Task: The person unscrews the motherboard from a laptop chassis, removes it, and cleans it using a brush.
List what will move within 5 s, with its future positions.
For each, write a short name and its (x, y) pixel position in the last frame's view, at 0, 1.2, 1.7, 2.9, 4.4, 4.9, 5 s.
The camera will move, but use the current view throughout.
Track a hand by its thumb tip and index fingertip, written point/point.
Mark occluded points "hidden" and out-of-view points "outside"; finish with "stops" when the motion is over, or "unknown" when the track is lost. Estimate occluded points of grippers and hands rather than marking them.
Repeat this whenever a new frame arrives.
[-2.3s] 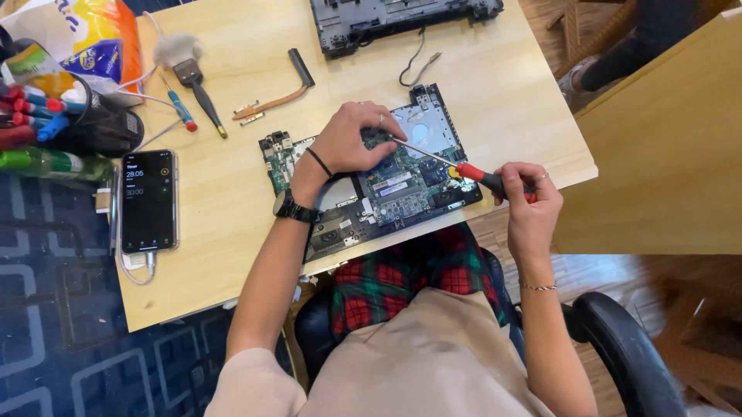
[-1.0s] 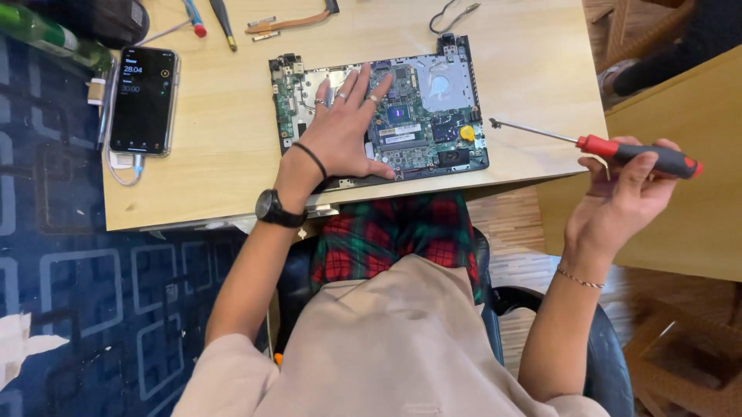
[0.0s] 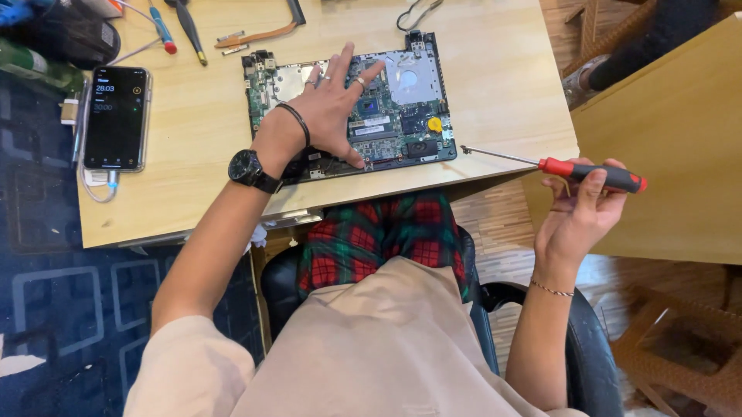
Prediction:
red and black screwdriver: (555, 167) (553, 162) (549, 159) (551, 161) (546, 157) (542, 131) (538, 128)
left hand: (363, 168)/(382, 63) (364, 172)/(381, 69) (364, 172)/(380, 73) (362, 169)/(379, 79) (363, 171)/(375, 83) stops
right hand: (599, 174)/(608, 165) (597, 165)/(603, 159) (594, 163)/(599, 157) (595, 165)/(598, 159) (588, 160)/(591, 154) (588, 131)/(592, 125) (585, 126)/(588, 121)

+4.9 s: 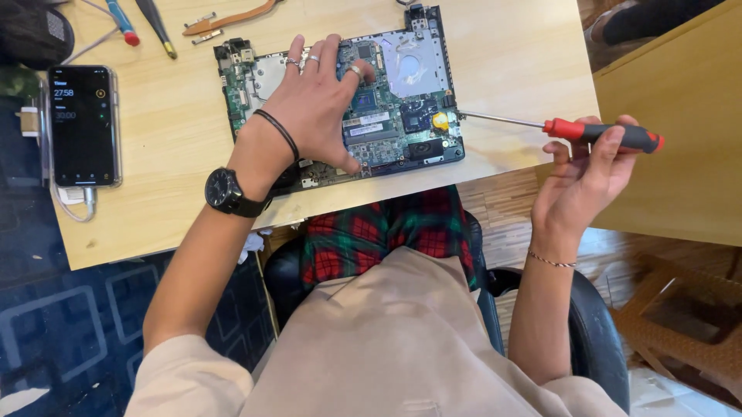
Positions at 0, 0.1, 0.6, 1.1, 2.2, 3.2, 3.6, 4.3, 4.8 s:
red and black screwdriver: (561, 129) (556, 126) (563, 104) (551, 69) (527, 52) (513, 96) (538, 107) (542, 83) (510, 42)
left hand: (358, 175)/(365, 78) (359, 176)/(365, 78) (360, 174)/(363, 89) (361, 174)/(359, 96) (360, 172)/(358, 91) (360, 171)/(358, 87) (359, 171)/(354, 87) (360, 171)/(358, 81) (491, 54)/(518, 9)
right hand: (616, 133)/(620, 121) (612, 128)/(615, 117) (618, 100)/(629, 92) (596, 54)/(620, 43) (560, 45)/(588, 1) (528, 111)/(552, 88) (576, 123)/(604, 103) (580, 89)/(605, 65) (527, 45)/(524, 6)

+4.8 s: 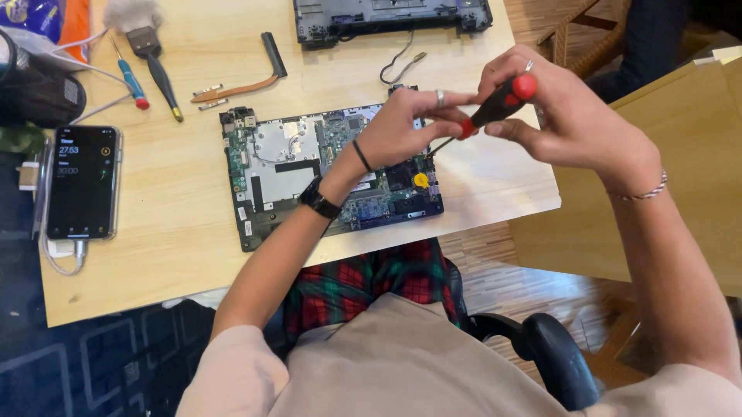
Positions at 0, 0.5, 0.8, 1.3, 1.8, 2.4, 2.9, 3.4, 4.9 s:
red and black screwdriver: (475, 123) (455, 134) (457, 131) (457, 114) (453, 124) (452, 133) (458, 134) (456, 113) (501, 81)
left hand: (461, 130)/(480, 98) (447, 150)/(466, 126) (451, 146)/(451, 152) (438, 136)/(460, 129) (452, 151)/(444, 127) (455, 157)/(447, 143) (450, 151)/(444, 147) (445, 142)/(448, 138) (414, 117)/(417, 113)
right hand: (488, 126)/(484, 100) (455, 123)/(481, 108) (512, 134)/(471, 107) (448, 127)/(461, 80) (450, 115)/(467, 79) (462, 140)/(430, 122) (468, 143)/(432, 92) (443, 121)/(430, 60) (549, 56)/(572, 39)

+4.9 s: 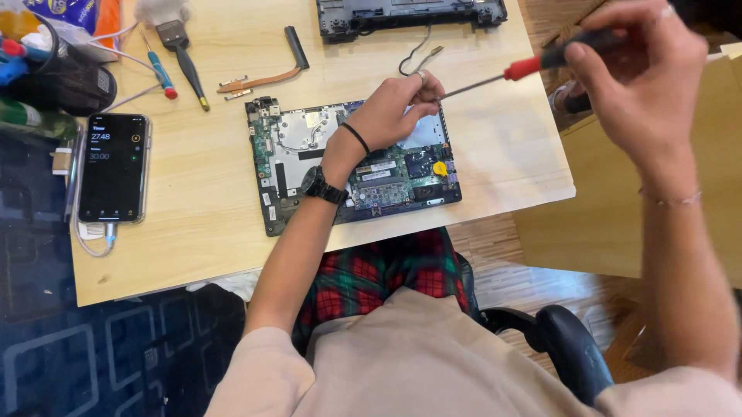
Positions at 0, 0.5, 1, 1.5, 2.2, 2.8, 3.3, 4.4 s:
red and black screwdriver: (524, 68) (500, 134) (493, 109) stops
left hand: (436, 106)/(439, 102) (361, 71)/(364, 51) (318, 134)/(315, 115) (320, 133)/(316, 119) (319, 132)/(317, 123) (346, 196)/(346, 194) (351, 193)/(346, 198) (343, 196)/(345, 198)
right hand: (573, 43)/(596, 26) (513, 163)/(524, 163) (458, 159)/(472, 140) (387, 202)/(380, 144) (384, 205)/(385, 147) (389, 203)/(384, 152) stops

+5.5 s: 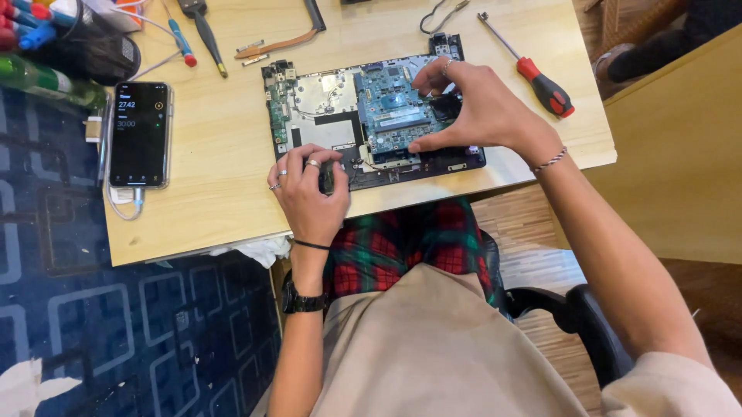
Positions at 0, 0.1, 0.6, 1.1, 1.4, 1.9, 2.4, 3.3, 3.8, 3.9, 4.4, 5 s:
green laptop motherboard: (403, 111) (406, 117) (389, 171) (273, 235) (275, 225) (335, 198) (379, 174) (386, 170) (384, 179) (378, 178) (375, 185) (389, 175)
black-handled dusting brush: (201, 21) (201, 21) (201, 21) (201, 21) (201, 21) outside (555, 137) (429, 257) (457, 215) (414, 263) (485, 208) (469, 249)
left hand: (334, 165)/(340, 163) (335, 166)/(339, 164) (338, 175)/(323, 151) (254, 249)/(252, 236) (254, 238)/(253, 228) (310, 208)/(297, 196) (350, 182)/(347, 178) (364, 202)/(384, 187) (372, 205)/(370, 191) (351, 197)/(377, 222) (348, 205)/(377, 180) (341, 196)/(391, 162)
right hand: (412, 149)/(417, 90) (412, 159)/(414, 99) (397, 224)/(411, 177) (304, 74)/(299, 52) (236, 64)/(213, 57) (217, 0)/outside (603, 150)/(610, 131) (391, 239)/(387, 232) (427, 191)/(421, 192) (379, 247)/(371, 246) (456, 180)/(455, 178) (437, 230)/(437, 222)

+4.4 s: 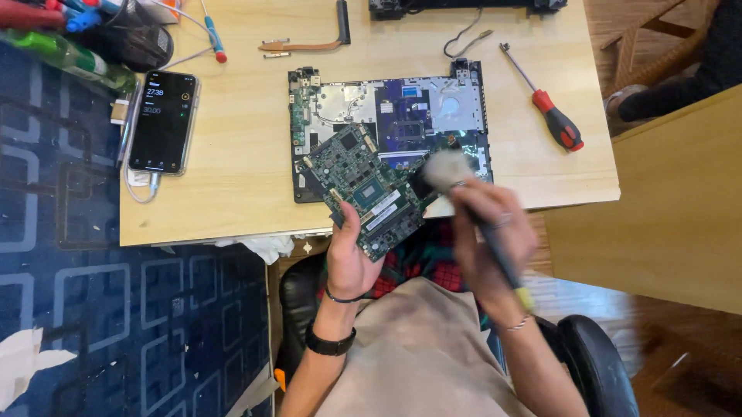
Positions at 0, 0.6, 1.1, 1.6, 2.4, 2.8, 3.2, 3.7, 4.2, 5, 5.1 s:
green laptop motherboard: (377, 192) (391, 185) (403, 201) (418, 229) (440, 251) (408, 213) (421, 202) (399, 194) (386, 202) (407, 209) (412, 227)
black-handled dusting brush: (479, 225) (459, 262) (503, 248) (491, 209) (630, 289) (543, 259) (546, 227) (533, 256) (488, 249) (431, 283) (448, 247)
left hand: (349, 208)/(379, 188) (343, 199)/(395, 172) (367, 220)/(407, 207) (415, 255)/(419, 231) (403, 269)/(453, 252) (417, 231)/(457, 225) (380, 247)/(348, 186) (377, 211)/(395, 190) (344, 215)/(399, 195) (374, 232)/(406, 231) (390, 241)/(415, 225)
right hand: (454, 195)/(453, 194) (431, 241)/(431, 234) (474, 212)/(477, 209) (462, 175)/(454, 172) (600, 270)/(589, 255) (480, 253)/(480, 252) (508, 223)/(509, 226) (498, 240)/(503, 190) (445, 223)/(449, 196) (386, 256)/(376, 249) (411, 202)/(398, 202)

